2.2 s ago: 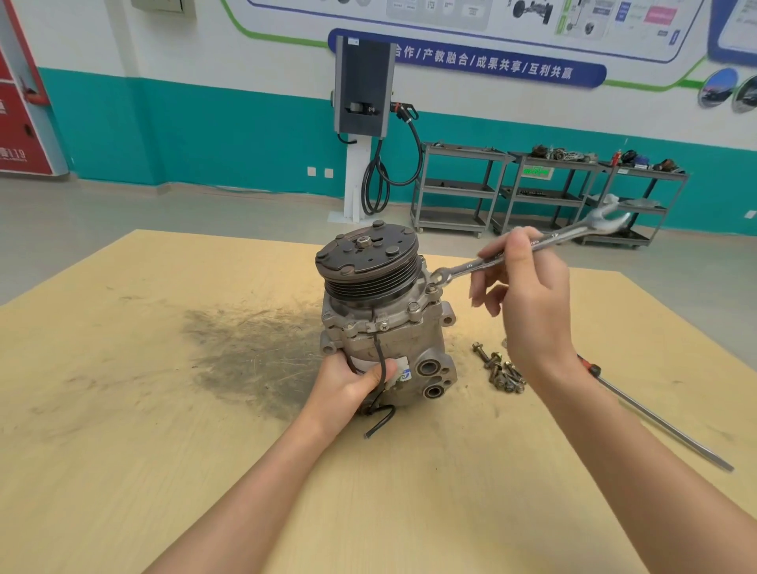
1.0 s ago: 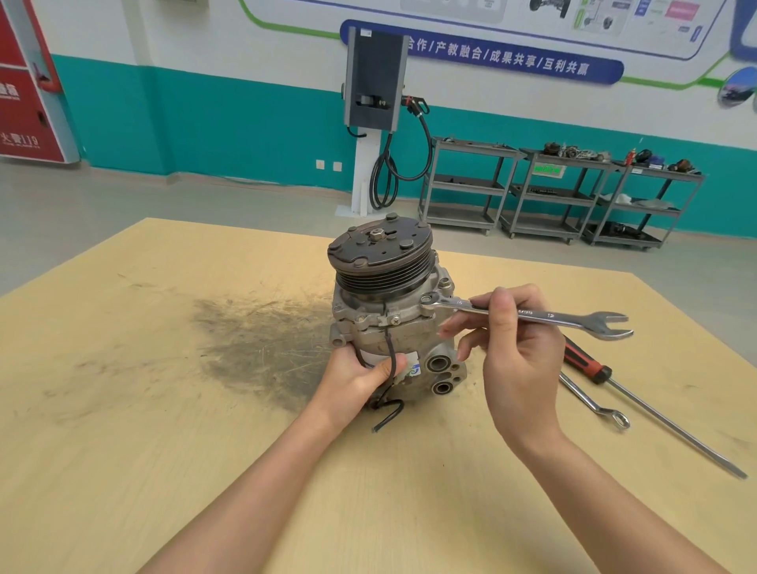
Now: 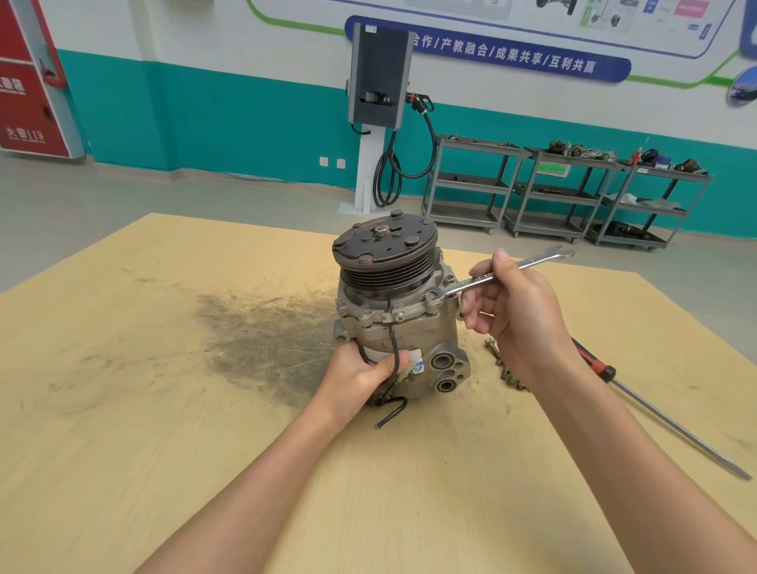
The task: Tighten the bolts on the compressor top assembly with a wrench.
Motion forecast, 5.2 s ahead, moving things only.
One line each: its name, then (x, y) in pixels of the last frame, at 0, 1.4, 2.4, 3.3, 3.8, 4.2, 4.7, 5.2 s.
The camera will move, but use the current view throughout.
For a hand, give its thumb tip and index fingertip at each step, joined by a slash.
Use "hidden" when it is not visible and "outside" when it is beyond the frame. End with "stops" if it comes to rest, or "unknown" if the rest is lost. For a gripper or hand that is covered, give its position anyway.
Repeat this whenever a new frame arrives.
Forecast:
silver open-end wrench: (502, 273) (505, 277) (506, 242) (537, 292) (501, 246) (486, 243) (542, 282) (542, 273)
right hand: (497, 251)/(472, 276) (496, 256)/(474, 278) (499, 220)/(482, 247) (503, 260)/(482, 278) (497, 230)/(486, 249) (482, 225)/(473, 248) (513, 262)/(496, 277) (526, 252)/(499, 273)

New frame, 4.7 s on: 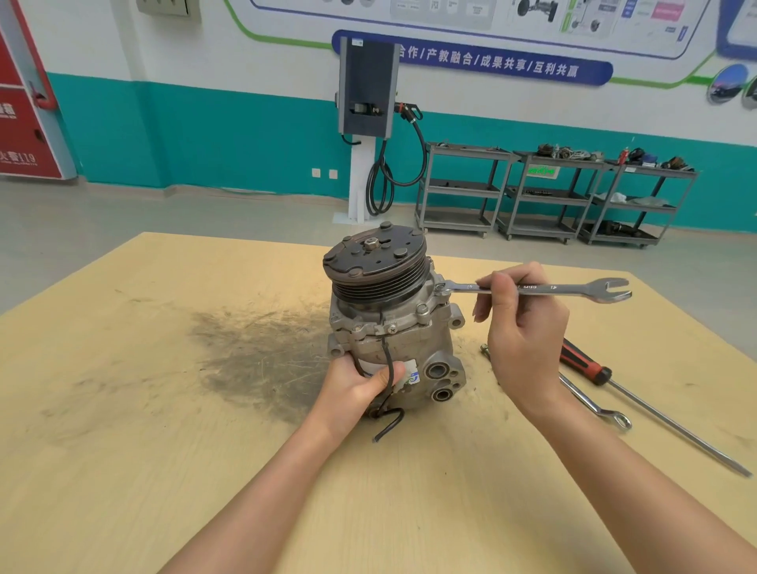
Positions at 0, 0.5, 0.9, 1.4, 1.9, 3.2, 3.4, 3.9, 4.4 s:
metal compressor with black pulley: (387, 321) (386, 320) (386, 320) (385, 319) (388, 322) (391, 332) (395, 334) stops
silver open-end wrench: (530, 289) (530, 280) (527, 275) (529, 282) (540, 234) (493, 310) (499, 326) (588, 263) (504, 263)
left hand: (400, 366)/(404, 347) (400, 366)/(404, 345) (400, 366)/(404, 348) (399, 366)/(404, 348) (399, 366)/(403, 346) (373, 380)/(369, 360) (355, 357)/(358, 353) (376, 359)/(340, 280) (417, 378)/(334, 278)
right hand: (501, 271)/(485, 285) (513, 259)/(488, 281) (515, 255)/(488, 278) (513, 262)/(487, 282) (526, 208)/(490, 235) (484, 291)/(450, 286) (493, 306)/(465, 297) (604, 235)/(538, 250) (507, 232)/(483, 265)

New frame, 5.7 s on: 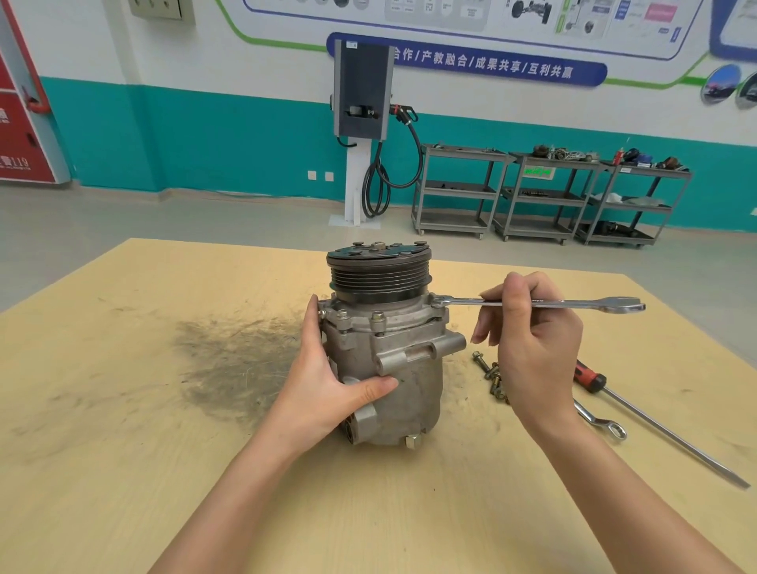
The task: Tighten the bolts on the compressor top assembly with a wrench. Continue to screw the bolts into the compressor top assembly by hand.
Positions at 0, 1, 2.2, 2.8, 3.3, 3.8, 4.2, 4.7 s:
metal compressor with black pulley: (383, 343) (376, 346) (367, 338) (370, 331) (394, 336) (399, 331) stops
silver open-end wrench: (535, 303) (472, 304) (449, 395) (444, 402) stops
left hand: (393, 384)/(315, 289) (347, 425)/(334, 335) (387, 426)/(289, 328) (392, 427)/(294, 329) (383, 427)/(327, 316) (381, 419)/(337, 306) (383, 417)/(336, 317) (390, 420)/(337, 322)
right hand: (514, 273)/(487, 301) (445, 285)/(411, 301) (461, 394)/(424, 352) (450, 229)/(392, 236) (482, 251)/(430, 253) (503, 348)/(498, 342) (500, 363)/(503, 357) (503, 402)/(510, 379)

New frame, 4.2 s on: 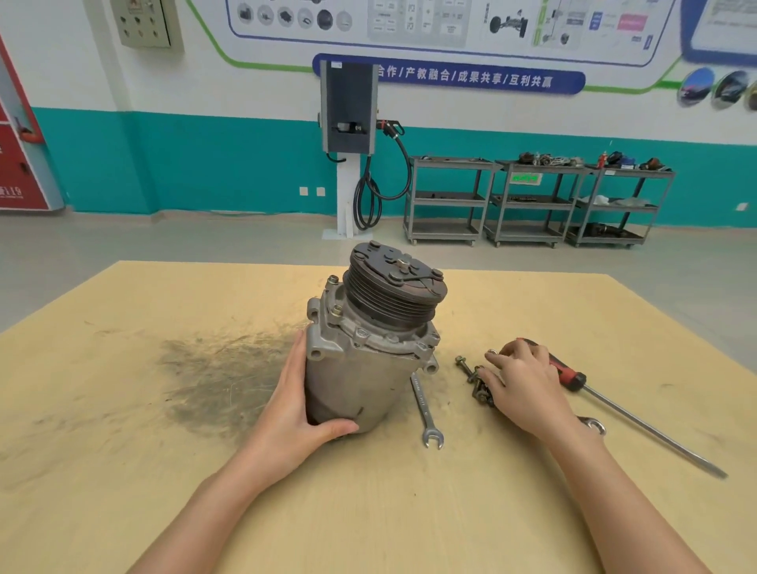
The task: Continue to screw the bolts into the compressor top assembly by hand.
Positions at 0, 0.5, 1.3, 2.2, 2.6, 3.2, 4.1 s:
short hex bolt: hidden hidden (489, 371) (440, 333) stops
left hand: (362, 423)/(315, 328) (368, 427)/(316, 333) (372, 428)/(314, 342) (374, 430)/(312, 335) (372, 428)/(313, 335) (371, 427)/(314, 336) (372, 430)/(315, 343)
right hand: (481, 365)/(485, 360) (485, 404)/(491, 381) (492, 369)/(487, 365) (448, 324)/(442, 331) (436, 323)/(433, 321) (432, 328)/(430, 327) (435, 332)/(423, 323)

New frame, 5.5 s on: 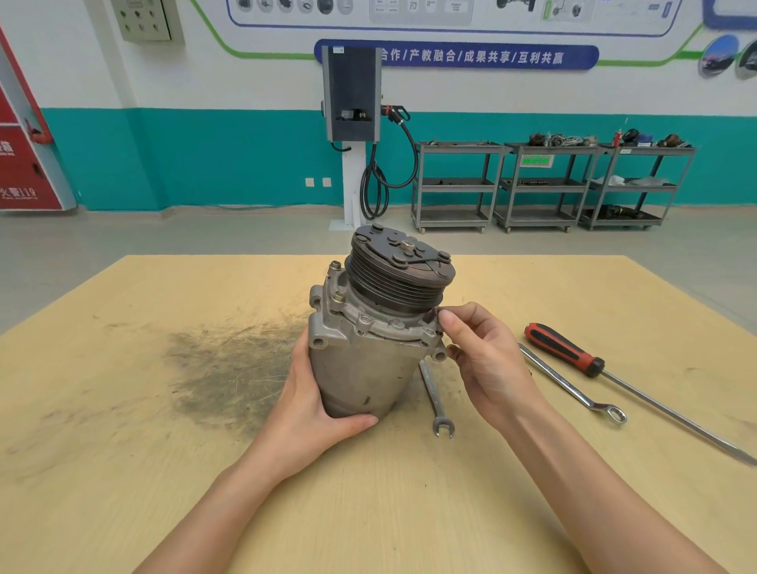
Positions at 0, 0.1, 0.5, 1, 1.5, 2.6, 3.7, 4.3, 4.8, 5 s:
short hex bolt: hidden hidden hidden hidden hidden (522, 374) (441, 323) (431, 326) stops
left hand: (379, 420)/(322, 332) (380, 420)/(321, 333) (378, 420)/(320, 335) (378, 419)/(320, 330) (379, 421)/(319, 334) (378, 421)/(321, 325) (378, 420)/(318, 325) (379, 419)/(314, 316) (379, 418)/(318, 322) (378, 419)/(322, 325)
right hand: (438, 316)/(435, 317) (435, 316)/(438, 317) (441, 316)/(441, 318) (440, 317)/(436, 317) (437, 315)/(436, 315) (522, 370)/(523, 365) (451, 317)/(440, 320) (435, 320)/(430, 323) (426, 312)/(439, 326) (432, 316)/(428, 315)

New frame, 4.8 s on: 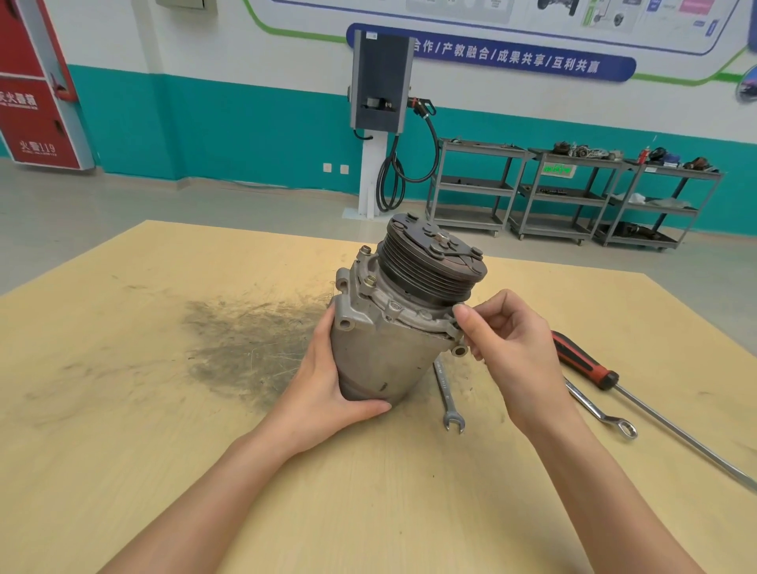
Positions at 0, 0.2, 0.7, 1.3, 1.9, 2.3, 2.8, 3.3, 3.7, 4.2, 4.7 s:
right hand: (455, 305)/(466, 320) (459, 310)/(456, 309) (458, 314)/(446, 312) (448, 309)/(457, 318) (459, 308)/(459, 310) (450, 308)/(459, 315) (458, 313)/(453, 313) (448, 315)/(456, 322) (448, 312)/(461, 323) (449, 311)/(458, 320) (455, 313)/(449, 315)

